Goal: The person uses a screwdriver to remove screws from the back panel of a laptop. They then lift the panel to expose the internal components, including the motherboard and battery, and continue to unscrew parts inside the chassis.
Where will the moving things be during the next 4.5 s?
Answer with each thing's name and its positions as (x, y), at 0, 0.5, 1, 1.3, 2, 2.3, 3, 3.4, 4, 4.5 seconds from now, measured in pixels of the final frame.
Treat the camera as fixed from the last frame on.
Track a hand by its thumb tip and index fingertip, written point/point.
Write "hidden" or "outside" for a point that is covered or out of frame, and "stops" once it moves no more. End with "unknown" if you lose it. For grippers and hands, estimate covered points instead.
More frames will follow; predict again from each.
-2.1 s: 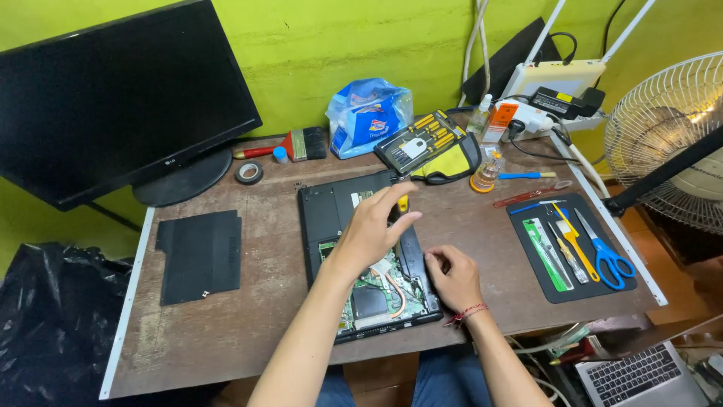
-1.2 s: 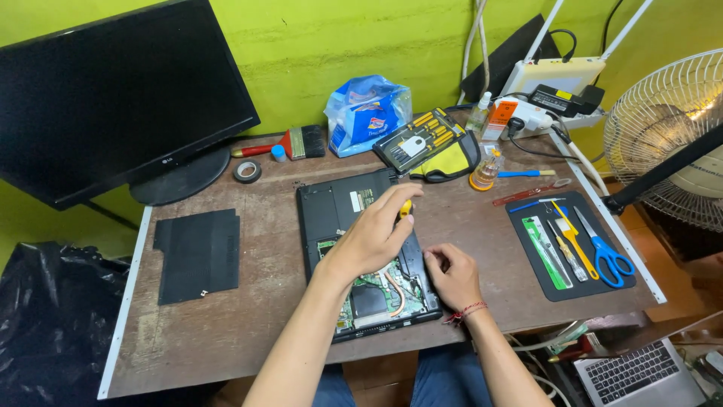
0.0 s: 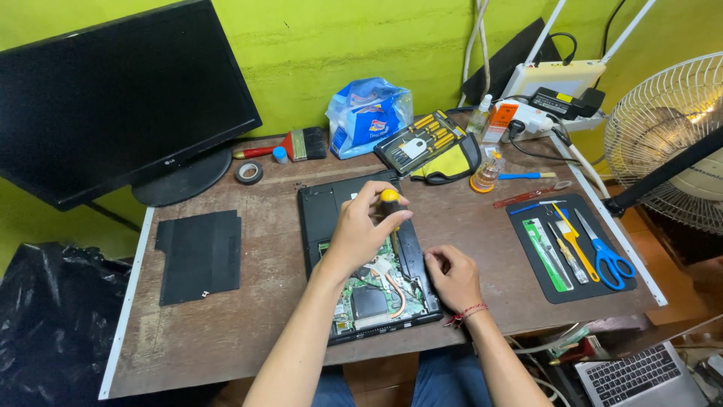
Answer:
yellow and black screwdriver: (391, 211) (371, 211) (362, 217) (290, 241) (277, 259) (277, 257) (276, 254) (275, 255) (280, 250) (349, 218)
left hand: (407, 214)/(398, 194) (380, 199)/(366, 183) (366, 202)/(353, 190) (259, 233)/(261, 238) (246, 253)/(245, 255) (247, 252)/(245, 253) (246, 251)/(248, 253) (246, 251)/(242, 253) (255, 249)/(248, 252) (342, 214)/(322, 193)
right hand: (427, 256)/(425, 254) (409, 266)/(410, 241) (401, 256)/(399, 244) (394, 253)/(395, 244) (314, 178)/(313, 172) (303, 181)/(304, 177) (293, 196)/(312, 183) (299, 216)/(312, 193) (366, 197)/(362, 195) (428, 240)/(419, 236)

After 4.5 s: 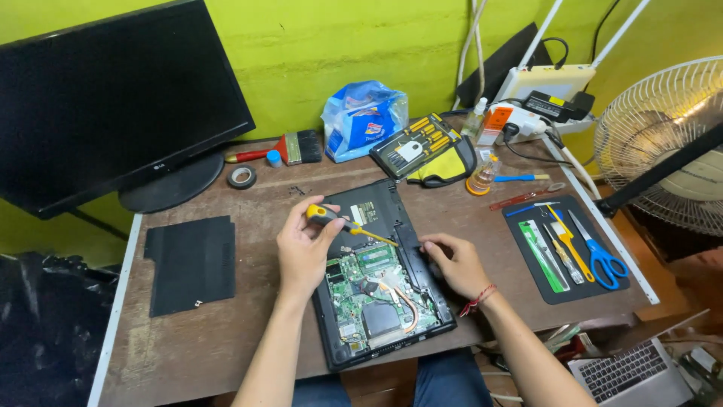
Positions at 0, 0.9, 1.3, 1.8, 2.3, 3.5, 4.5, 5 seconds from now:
yellow and black screwdriver: (348, 225) (382, 257) (389, 253) (359, 245) (355, 235) (450, 229) (425, 251) (428, 239)
left hand: (341, 221)/(320, 200) (385, 253)/(369, 219) (393, 253)/(378, 222) (359, 237)/(339, 207) (359, 235)/(340, 201) (319, 222)/(300, 208) (324, 228)/(300, 204) (316, 258)/(281, 237)
right hand: (426, 246)/(418, 241) (426, 267)/(419, 262) (426, 267)/(420, 262) (424, 268)/(419, 261) (411, 259)/(406, 249) (453, 247)/(458, 259) (415, 297)/(437, 274) (424, 277)/(441, 258)

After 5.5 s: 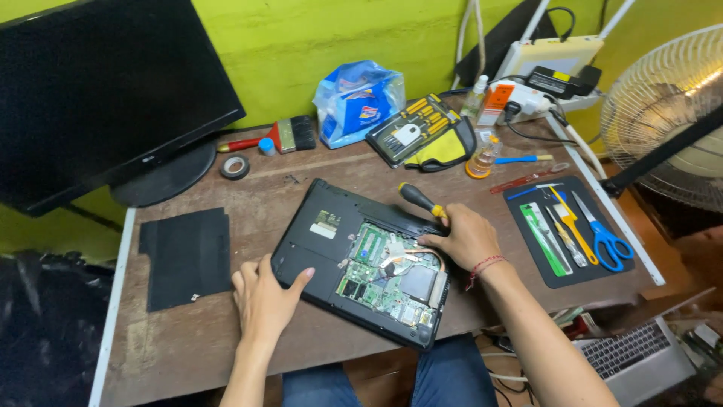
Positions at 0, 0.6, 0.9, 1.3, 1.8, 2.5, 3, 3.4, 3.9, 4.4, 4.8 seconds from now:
yellow and black screwdriver: (434, 209) (463, 219) (460, 209) (474, 202) (489, 214) (465, 214) (465, 178) (464, 179) (469, 183) (478, 190) (476, 193)
black laptop with exposed motherboard: (364, 260) (372, 272) (375, 269) (382, 268) stops
left hand: (310, 271)/(268, 257) (320, 298)/(268, 300) (326, 305)/(276, 312) (335, 312)/(293, 331) (318, 297)/(289, 318) (468, 212)/(457, 188) (464, 175)/(465, 142) (464, 175)/(465, 143) (472, 184)/(475, 151) (480, 194)/(486, 162) (484, 199)/(477, 174)
right hand: (418, 240)/(452, 230) (448, 247)/(476, 245) (455, 235)/(472, 235) (462, 230)/(480, 230) (484, 224)/(472, 235) (470, 231)/(468, 245) (485, 231)/(474, 224) (476, 233)/(466, 226) stops

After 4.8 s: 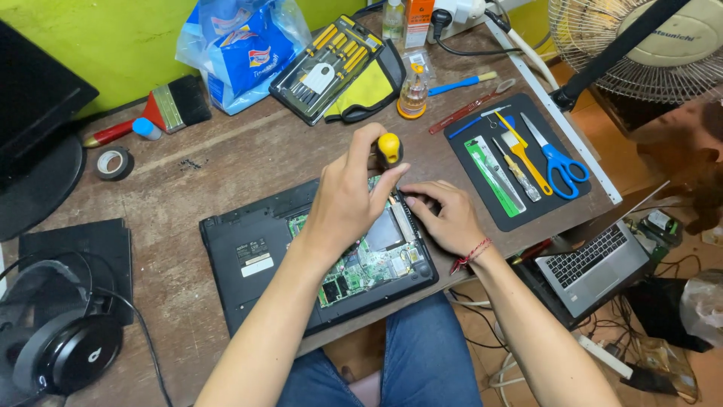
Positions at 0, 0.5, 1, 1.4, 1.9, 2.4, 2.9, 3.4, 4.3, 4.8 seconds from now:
yellow and black screwdriver: (391, 159) (402, 153) (406, 149) (392, 155) (395, 159) (398, 176) (397, 166) (393, 169) (409, 163) (395, 166)
left hand: (403, 165)/(387, 134) (410, 163)/(413, 126) (415, 147)/(425, 119) (426, 156)/(392, 141) (415, 158)/(413, 135) (413, 171)/(431, 144) (412, 157)/(426, 137) (407, 156)/(420, 135) (430, 165)/(430, 147) (421, 161)/(399, 167)
right hand: (409, 198)/(401, 188) (409, 201)/(401, 189) (407, 201)/(400, 188) (393, 195)/(394, 178) (400, 182)/(399, 182) (398, 185)/(395, 183) (405, 209)/(401, 187) (410, 204)/(403, 189) stops

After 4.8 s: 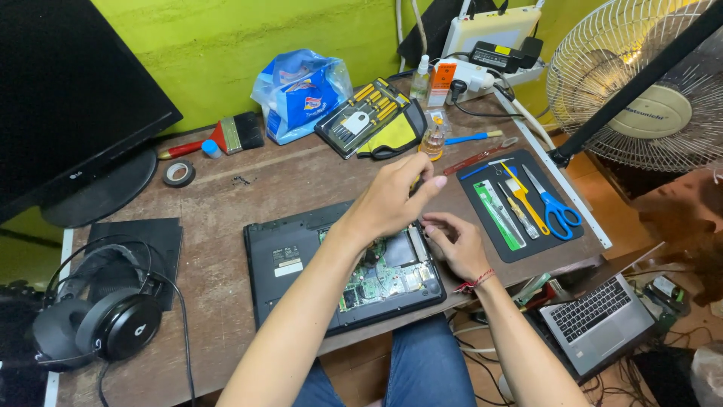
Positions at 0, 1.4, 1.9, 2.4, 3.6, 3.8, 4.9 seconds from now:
yellow and black screwdriver: (421, 182) hidden (419, 170) (423, 168) (415, 177) stops
left hand: (443, 179)/(424, 184) (436, 172)/(464, 143) (428, 171)/(427, 163) (429, 173)/(463, 141) (439, 177)/(438, 158) (433, 181)/(453, 162) (445, 178)/(431, 164)

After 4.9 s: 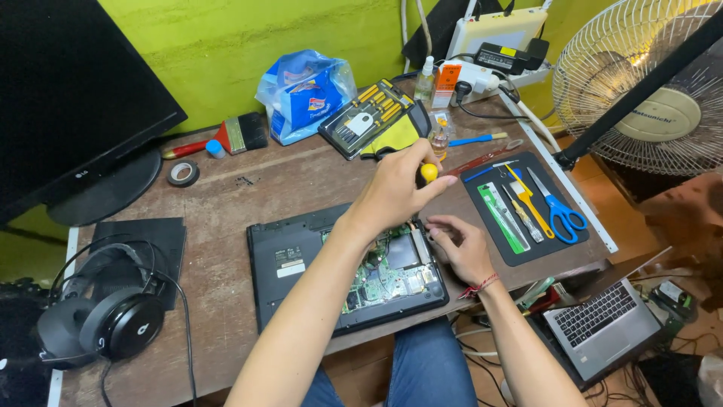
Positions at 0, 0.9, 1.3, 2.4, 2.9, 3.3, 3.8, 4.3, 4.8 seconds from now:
left hand: (450, 181)/(436, 167) (447, 184)/(450, 151) (439, 186)/(457, 136) (434, 169)/(454, 145) (425, 176)/(452, 149) (441, 181)/(468, 144) (452, 182)/(444, 171) (453, 179)/(456, 153) (444, 176)/(445, 147)

